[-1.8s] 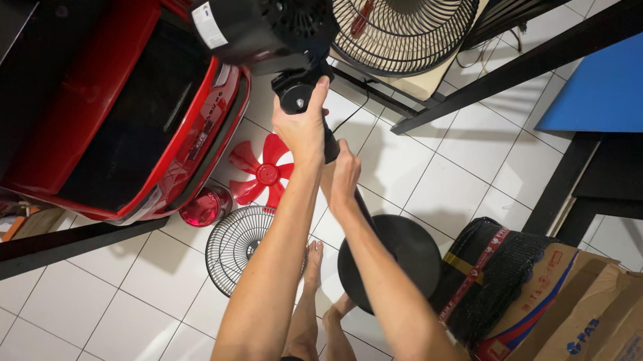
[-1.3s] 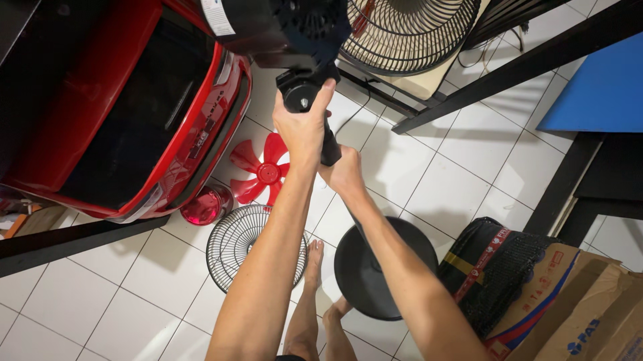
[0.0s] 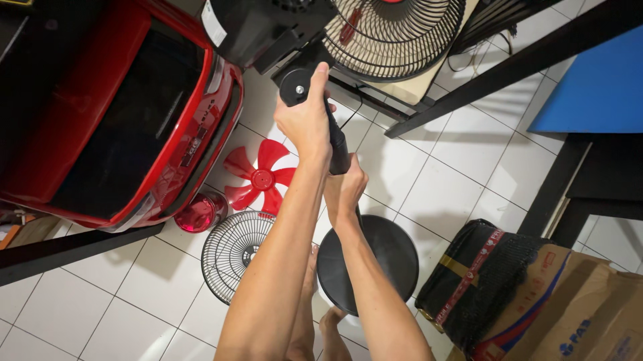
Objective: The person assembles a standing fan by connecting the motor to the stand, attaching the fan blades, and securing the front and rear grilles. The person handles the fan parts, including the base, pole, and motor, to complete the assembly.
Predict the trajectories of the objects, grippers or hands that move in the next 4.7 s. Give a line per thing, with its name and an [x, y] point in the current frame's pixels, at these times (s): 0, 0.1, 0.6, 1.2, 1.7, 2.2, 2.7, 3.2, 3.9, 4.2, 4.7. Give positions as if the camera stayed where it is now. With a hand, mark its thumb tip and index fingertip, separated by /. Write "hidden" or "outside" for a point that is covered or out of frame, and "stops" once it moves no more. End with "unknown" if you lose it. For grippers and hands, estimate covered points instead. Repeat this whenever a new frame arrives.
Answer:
black fan motor with cord: [266, 30] [267, 30] [262, 47] [275, 97] [293, 112] [296, 105] [297, 121] [291, 125] [298, 131] [300, 130] [306, 132]
round black fan base with lower pole: [368, 265] [368, 262] [370, 228] [376, 179] [371, 180] stops
black pole tube, threaded section: [345, 178] [344, 172] [442, 204] [478, 199] [475, 231] stops
black pole tube section: [369, 214] [376, 214] [404, 215] [424, 188] [419, 202] stops
left hand: [323, 64]/[314, 82] [322, 66]/[317, 82] [302, 96]/[302, 105] [299, 141]/[299, 149] [311, 151]/[315, 157] [318, 148]/[318, 154] [317, 156]/[314, 161] [309, 150]/[302, 159] [310, 159]/[293, 158] [309, 159]/[292, 155] [304, 170]/[291, 162]
right hand: [325, 162]/[337, 166] [328, 163]/[340, 168] [425, 191]/[428, 192] [461, 185]/[471, 184] [386, 203]/[392, 200] [344, 102]/[346, 94] [347, 93]/[343, 88] [338, 145]/[329, 142] [330, 159]/[318, 156] [327, 165]/[318, 162] [303, 182]/[302, 180]

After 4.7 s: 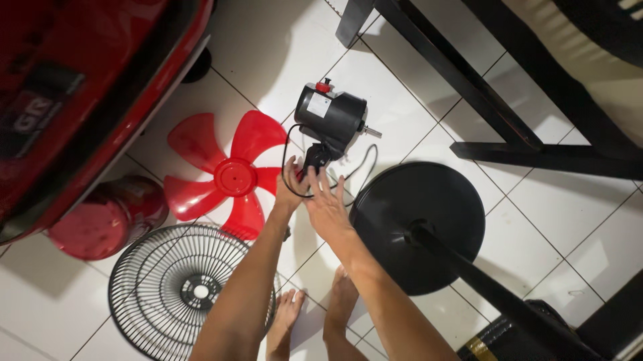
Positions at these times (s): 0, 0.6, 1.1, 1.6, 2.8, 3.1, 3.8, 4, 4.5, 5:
round black fan base with lower pole: [415, 230] [415, 230] [434, 225] [359, 301] outside outside outside outside outside outside
black pole tube, threaded section: [537, 326] [537, 326] [604, 317] outside [511, 188] [465, 141] [498, 177] [495, 164] [478, 191] [492, 215]
black pole tube section: [470, 273] [470, 273] [503, 265] [553, 350] [305, 308] [251, 307] [251, 301] [256, 291] [247, 299] [257, 304]
left hand: [311, 175]/[293, 156] [335, 252]/[336, 236] outside/[403, 337] outside outside outside outside outside outside outside
right hand: [311, 206]/[307, 201] [396, 299]/[386, 287] outside outside outside outside outside outside outside outside

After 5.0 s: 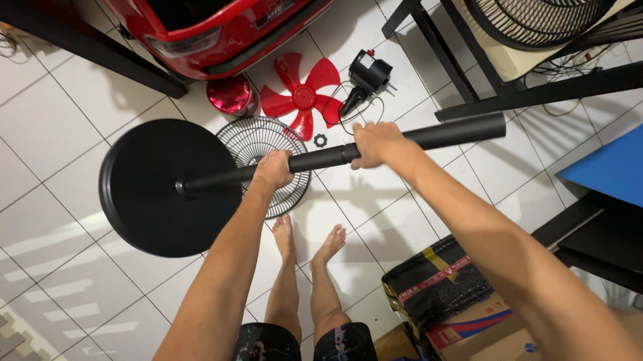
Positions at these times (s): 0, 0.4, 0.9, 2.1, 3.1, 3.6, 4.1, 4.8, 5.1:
round black fan base with lower pole: [175, 188] [163, 182] [159, 177] [151, 174] [160, 185] [187, 177] [196, 178] [200, 182] [212, 181]
black pole tube, threaded section: [434, 137] [423, 138] [419, 155] [414, 145] [415, 135] [424, 109] [414, 115] [389, 114] [391, 121]
black pole tube section: [299, 162] [292, 162] [289, 168] [286, 162] [291, 164] [311, 154] [317, 157] [315, 163] [321, 161]
left hand: [286, 173]/[290, 157] [280, 173]/[283, 160] [274, 179]/[276, 168] [272, 170]/[275, 156] [278, 174]/[280, 164] [299, 166]/[296, 158] [310, 166]/[306, 158] [313, 168]/[310, 160] [318, 165]/[314, 158]
right hand: [360, 166]/[362, 137] [360, 155]/[356, 145] [350, 181]/[350, 167] [351, 168]/[357, 147] [353, 162]/[352, 146] [367, 142]/[363, 120] [372, 145]/[367, 129] [383, 138]/[379, 133] [382, 142]/[380, 132]

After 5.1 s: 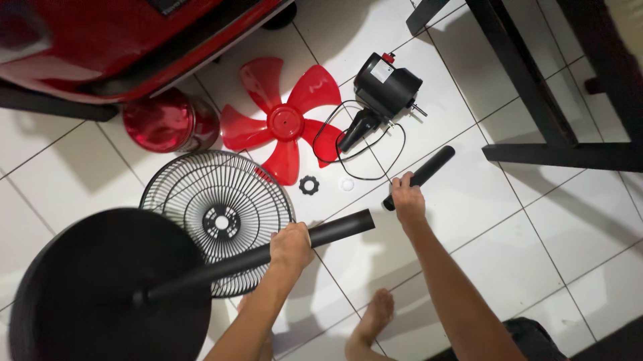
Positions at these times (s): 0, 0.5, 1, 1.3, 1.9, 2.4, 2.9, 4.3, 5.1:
round black fan base with lower pole: [123, 298] [135, 304] [87, 352] outside [96, 322] [90, 360] [42, 332] [30, 358] [22, 348]
black pole tube, threaded section: [420, 176] [411, 178] [451, 264] stops
black pole tube section: [309, 238] [311, 235] [352, 264] [413, 289] [429, 276] [448, 248] [445, 294] [442, 294] [451, 230]
left hand: [305, 246]/[300, 233] [309, 242]/[304, 231] [339, 273]/[337, 251] outside/[236, 300] [226, 306]/[228, 282] [230, 328]/[235, 294] [201, 299]/[212, 283] [197, 328]/[204, 288] [190, 300]/[205, 266]
right hand: [404, 196]/[401, 182] [392, 204]/[392, 182] [358, 275]/[355, 260] [418, 309]/[420, 282] [388, 307]/[385, 262] [387, 300]/[367, 245] [361, 311]/[362, 280] [356, 328]/[348, 279] [368, 247]/[354, 223]

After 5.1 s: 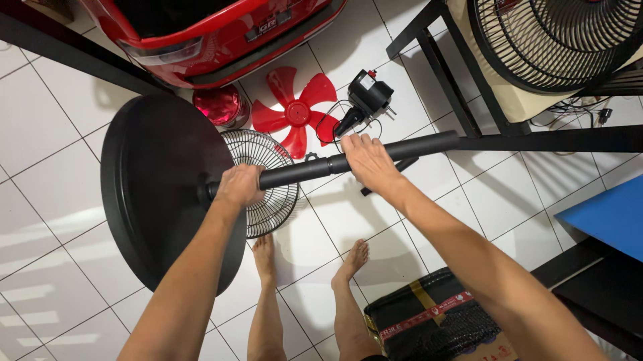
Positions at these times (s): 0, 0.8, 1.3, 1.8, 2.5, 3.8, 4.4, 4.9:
round black fan base with lower pole: [181, 193] [168, 173] [170, 176] [175, 184] [231, 218] [168, 204] [205, 243] [266, 191]
black pole tube section: [395, 152] [405, 96] [410, 110] [415, 108] [424, 68] [528, 101] [481, 98] [383, 165]
left hand: [257, 189]/[264, 174] [253, 167]/[258, 148] [253, 170]/[260, 153] [262, 180]/[266, 163] [300, 186]/[297, 168] [281, 193]/[288, 172] [283, 196]/[277, 187] [303, 159]/[299, 158]
right hand: [355, 164]/[349, 148] [360, 121]/[347, 108] [353, 129]/[348, 112] [362, 122]/[351, 113] [374, 77]/[386, 83] [432, 103]/[434, 110] [436, 103]/[426, 114] [369, 168]/[366, 175]

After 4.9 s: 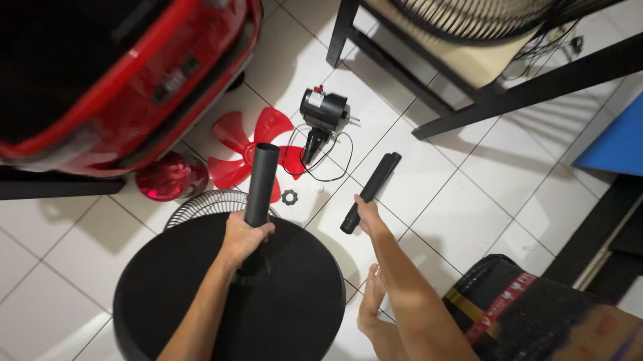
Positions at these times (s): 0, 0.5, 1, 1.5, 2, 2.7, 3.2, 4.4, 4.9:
round black fan base with lower pole: [237, 286] [252, 257] [267, 265] [260, 274] [240, 266] [285, 209] [294, 257] [231, 277] [237, 284]
black pole tube section: [369, 193] [361, 178] [356, 173] [356, 173] [356, 173] hidden hidden hidden hidden
left hand: [271, 229]/[266, 228] [272, 216]/[268, 215] [242, 216]/[233, 215] [222, 266]/[224, 271] [231, 291]/[235, 282] [263, 276]/[262, 249] [255, 272]/[247, 261] [241, 329]/[242, 311] [240, 336]/[242, 317]
right hand: [355, 194]/[356, 201] [350, 181]/[364, 189] [355, 200]/[350, 197] [281, 269]/[283, 247] [239, 329]/[271, 264] [266, 289]/[345, 249] [268, 287]/[287, 229] [281, 349]/[299, 325] outside/[270, 284]

